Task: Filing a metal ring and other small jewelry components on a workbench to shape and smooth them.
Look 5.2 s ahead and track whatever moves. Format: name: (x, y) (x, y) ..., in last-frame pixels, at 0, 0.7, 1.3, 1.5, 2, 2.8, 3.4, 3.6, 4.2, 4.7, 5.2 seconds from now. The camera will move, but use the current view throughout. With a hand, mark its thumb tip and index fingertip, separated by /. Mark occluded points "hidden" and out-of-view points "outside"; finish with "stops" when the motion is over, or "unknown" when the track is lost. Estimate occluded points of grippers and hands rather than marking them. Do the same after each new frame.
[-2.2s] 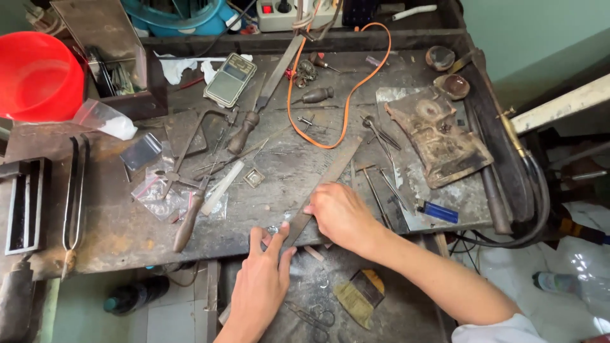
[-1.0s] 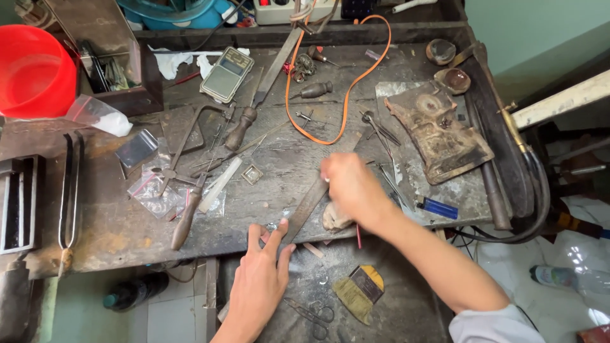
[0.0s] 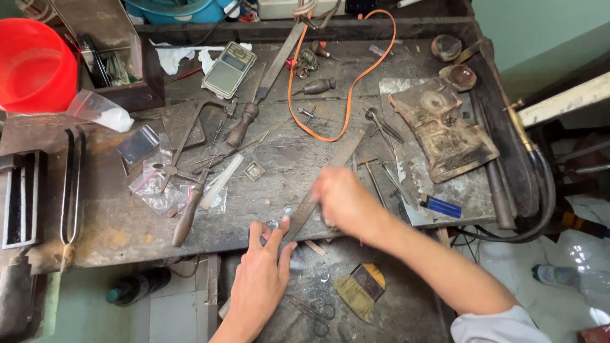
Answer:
silver ring: hidden hidden hidden hidden hidden hidden hidden hidden (329, 177) (319, 187) hidden
right hand: (327, 205)/(317, 201) (304, 204)/(318, 215) (328, 166)/(344, 175) (310, 192)/(333, 194) (335, 217)/(323, 201) (312, 210)/(314, 217) (329, 186)/(324, 196) (327, 183)/(328, 186) (326, 182)/(318, 173) (315, 195)/(320, 189) (322, 208)/(318, 200)

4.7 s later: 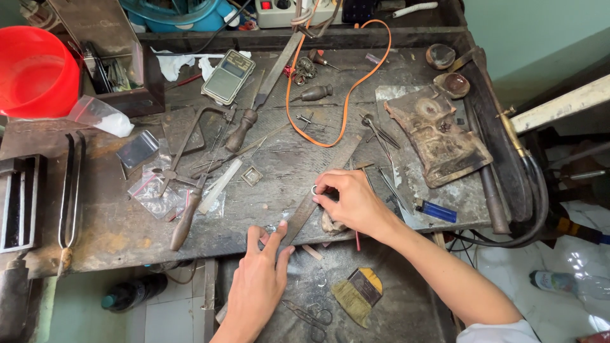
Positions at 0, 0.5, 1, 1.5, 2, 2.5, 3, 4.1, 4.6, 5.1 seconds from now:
right hand: (312, 199)/(317, 193) (319, 212)/(315, 204) (342, 183)/(326, 187) (331, 192)/(323, 198) (319, 197)/(310, 205) (334, 163)/(341, 178) (309, 206)/(313, 216) (311, 211)/(313, 221) (333, 165)/(341, 179) (316, 195)/(311, 185)

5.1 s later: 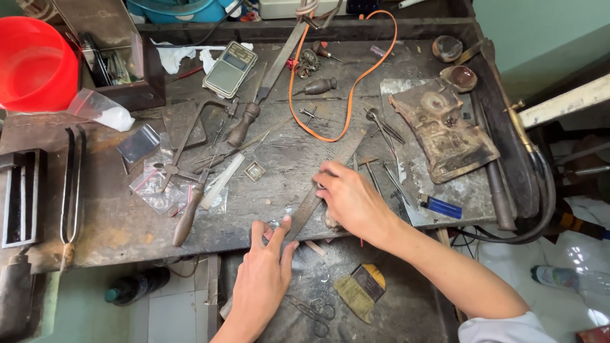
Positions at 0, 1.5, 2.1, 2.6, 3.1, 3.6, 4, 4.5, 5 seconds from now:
right hand: (320, 190)/(314, 181) (344, 158)/(340, 170) (314, 205)/(321, 215) (350, 153)/(356, 171) (328, 206)/(321, 209) (326, 196)/(322, 198) (313, 188)/(328, 187) (337, 195)/(318, 196) (333, 160)/(342, 172)

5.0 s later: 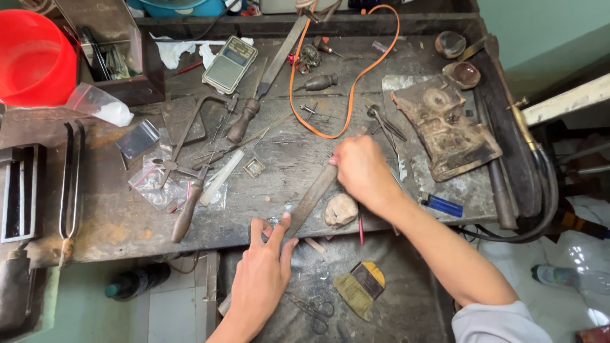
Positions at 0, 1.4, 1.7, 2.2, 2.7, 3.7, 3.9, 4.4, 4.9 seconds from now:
silver ring: hidden hidden hidden hidden (344, 175) (316, 194) hidden hidden hidden
right hand: (333, 158)/(343, 169) (339, 158)/(344, 162) (337, 159)/(346, 166) (343, 145)/(353, 152) (343, 187)/(342, 173) (310, 198)/(308, 190) (330, 164)/(329, 166) (313, 208)/(315, 214) (329, 200)/(313, 205)

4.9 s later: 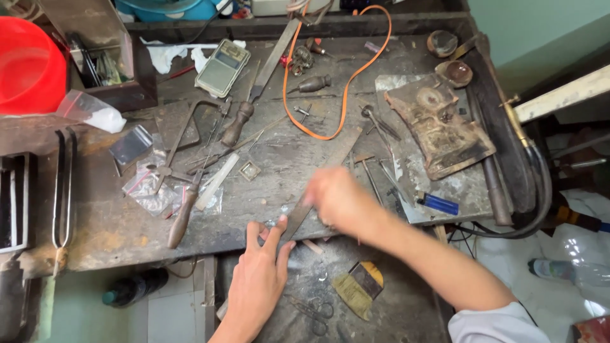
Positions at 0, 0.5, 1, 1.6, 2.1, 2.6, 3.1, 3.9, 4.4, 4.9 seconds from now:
silver ring: hidden hidden hidden hidden (349, 210) (369, 227) (359, 231) (354, 234) stops
left hand: (292, 245)/(284, 220) (293, 245)/(283, 220) (292, 245)/(283, 221) (292, 248)/(284, 222) (314, 260)/(300, 226) (367, 243)/(367, 221) (356, 244)/(353, 225) (353, 246)/(351, 226) (350, 244)/(348, 227) (352, 245)/(346, 221)
right hand: (325, 202)/(310, 206) (331, 158)/(338, 168) (326, 200)/(312, 202) (332, 156)/(332, 164) (353, 217)/(354, 192) (370, 237)/(384, 222) (359, 239)/(369, 228) (355, 238)/(368, 229) (352, 238)/(355, 233) (351, 243)/(348, 234)

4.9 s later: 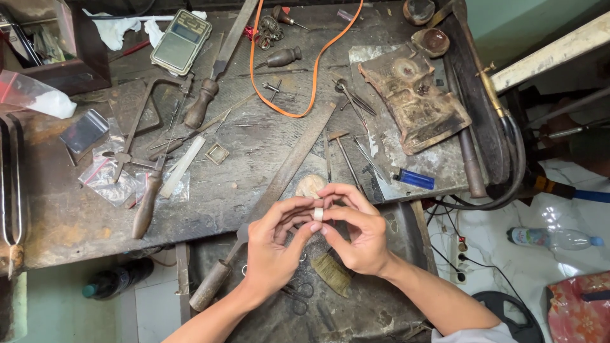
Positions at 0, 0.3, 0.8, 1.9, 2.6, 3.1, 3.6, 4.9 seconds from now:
silver ring: (318, 213) (320, 217) (325, 251) hidden hidden (326, 310) hidden (298, 194)
long flat metal file with wooden handle: (264, 204) (264, 204) (264, 204) (271, 234) (356, 253) (358, 254) (350, 271) (337, 269)
left hand: (320, 225)/(314, 201) (318, 226)/(310, 200) (323, 261)/(319, 258) unknown
right hand: (321, 223)/(316, 215) (319, 227)/(316, 219) (325, 222)/(324, 217) (245, 279)/(255, 245) (384, 278)/(380, 250) (385, 271)/(384, 250) (363, 295)/(366, 255) (349, 291)/(343, 266)

